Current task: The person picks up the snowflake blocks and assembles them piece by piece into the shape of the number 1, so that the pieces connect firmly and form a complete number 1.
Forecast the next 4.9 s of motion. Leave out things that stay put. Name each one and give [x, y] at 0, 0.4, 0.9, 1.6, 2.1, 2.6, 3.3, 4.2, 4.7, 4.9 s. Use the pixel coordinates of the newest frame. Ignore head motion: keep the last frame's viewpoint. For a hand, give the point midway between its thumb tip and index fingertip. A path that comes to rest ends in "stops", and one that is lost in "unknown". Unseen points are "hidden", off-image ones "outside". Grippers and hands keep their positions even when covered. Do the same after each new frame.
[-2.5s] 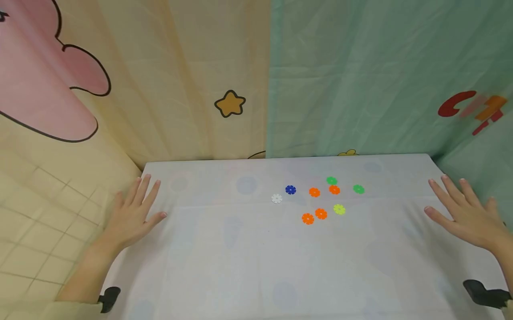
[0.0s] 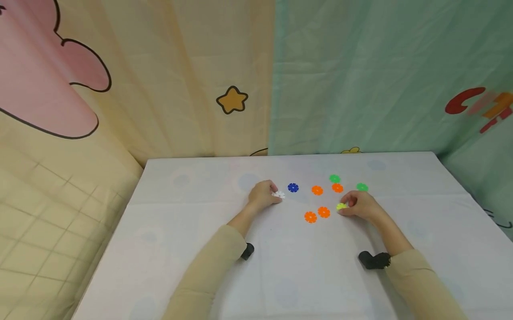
white snowflake block: [279, 195] [280, 195] [284, 199] [292, 206] [292, 211] [292, 216] [290, 221] [289, 223] stops
yellow snowflake block: [341, 206] [343, 207] [336, 203] [312, 202] [305, 206] [303, 211] [296, 216] [297, 215] [293, 219] [294, 219]
left hand: [277, 197] [279, 195] [283, 196] [292, 204] [293, 209] [292, 213] [290, 218] [291, 216] [293, 220] [293, 220]
right hand: [340, 209] [340, 208] [335, 204] [312, 202] [303, 208] [302, 213] [296, 217] [300, 214] [294, 218] [294, 218]

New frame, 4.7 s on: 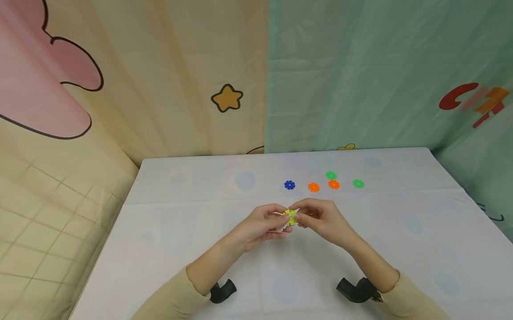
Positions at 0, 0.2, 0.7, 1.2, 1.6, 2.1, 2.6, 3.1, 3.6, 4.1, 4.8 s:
orange snowflake block: [320, 208] [320, 208] [320, 208] [320, 208] [320, 208] [320, 208] [320, 208] [320, 208] [319, 208] [320, 208] [306, 201]
right hand: [291, 216] [291, 216] [293, 217] [295, 218] [297, 214] [318, 200] [325, 200] [318, 207] [318, 210] [319, 211] [306, 201]

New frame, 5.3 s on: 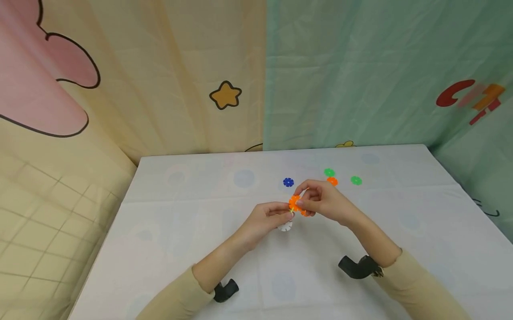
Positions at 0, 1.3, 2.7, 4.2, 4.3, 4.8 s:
yellow snowflake block: [292, 213] [288, 217] [287, 211] [281, 211] stops
orange snowflake block: [295, 204] [292, 206] [289, 201] [284, 202] stops
left hand: [292, 213] [290, 216] [285, 202] [281, 200] stops
right hand: [295, 202] [292, 204] [289, 199] [304, 212] stops

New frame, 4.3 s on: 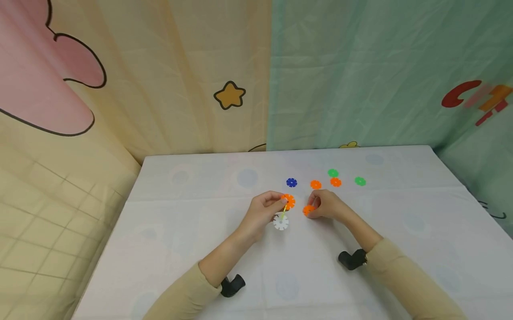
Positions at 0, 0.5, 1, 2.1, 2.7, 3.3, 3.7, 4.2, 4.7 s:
white snowflake block: [281, 222] [279, 223] [281, 225] [281, 231] [281, 233] [280, 233] [284, 236] [290, 240] [291, 241]
yellow snowflake block: [285, 211] [283, 212] [285, 215] [286, 221] [285, 221] [284, 222] [288, 225] [291, 230] [292, 229]
orange snowflake block: [288, 202] [287, 203] [289, 206] [293, 213] [291, 213] [292, 214] [293, 216] stops
orange snowflake block: [309, 210] [308, 209] [304, 197] [297, 201] [294, 203] stops
left hand: [286, 201] [284, 202] [287, 204] [290, 212] [289, 212] [287, 213] [292, 210] [296, 209] [296, 207]
right hand: [308, 212] [309, 209] [304, 196] [298, 200] [294, 202] [293, 203] [293, 203] [292, 203] [296, 201]

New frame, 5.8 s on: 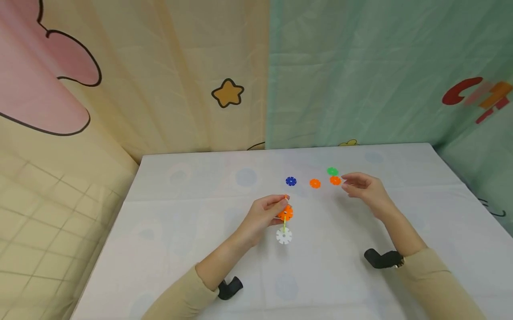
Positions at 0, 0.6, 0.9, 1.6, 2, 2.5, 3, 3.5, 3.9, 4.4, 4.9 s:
white snowflake block: [284, 236] [281, 235] [281, 234] [282, 235] [283, 235] [281, 237] [280, 239] [280, 241] [277, 239] [273, 242] [271, 240]
yellow snowflake block: [285, 224] [283, 223] [283, 223] [284, 224] [284, 225] [284, 225] [283, 228] [283, 231] [281, 229] [279, 231] [276, 230]
orange snowflake block: [287, 200] [285, 200] [285, 199] [286, 200] [286, 200] [287, 201] [289, 203] [290, 205] [288, 205] stops
green snowflake block: [360, 179] [360, 179] [360, 179] [359, 178] [358, 179] [324, 178] [299, 191] [296, 194] [293, 195] stops
left hand: [287, 201] [285, 200] [284, 200] [286, 200] [286, 201] [287, 202] [289, 205] [290, 206] [290, 205] [291, 212] [288, 210]
right hand: [341, 182] [363, 182] [367, 179] [359, 181] [355, 179] [320, 181] [296, 189] [293, 192] [291, 193] [289, 199] [288, 198]

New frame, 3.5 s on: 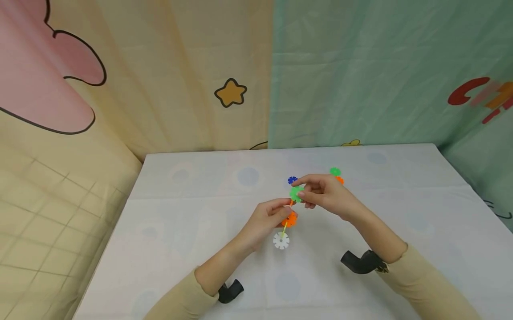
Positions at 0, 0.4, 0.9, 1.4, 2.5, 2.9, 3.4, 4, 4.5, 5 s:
orange snowflake block: [290, 219] [289, 218] [288, 222] [285, 220] [284, 224] [282, 226] [282, 223] stops
orange snowflake block: [292, 204] [290, 204] [290, 210] [288, 208] [287, 213] [287, 215] [286, 213] stops
green snowflake block: [297, 194] [295, 195] [293, 200] [292, 199] [290, 203] [290, 205] [290, 203] stops
right hand: [295, 192] [293, 193] [291, 199] [290, 198] [290, 200] [289, 202] [300, 197] [331, 177] [342, 169] [335, 170]

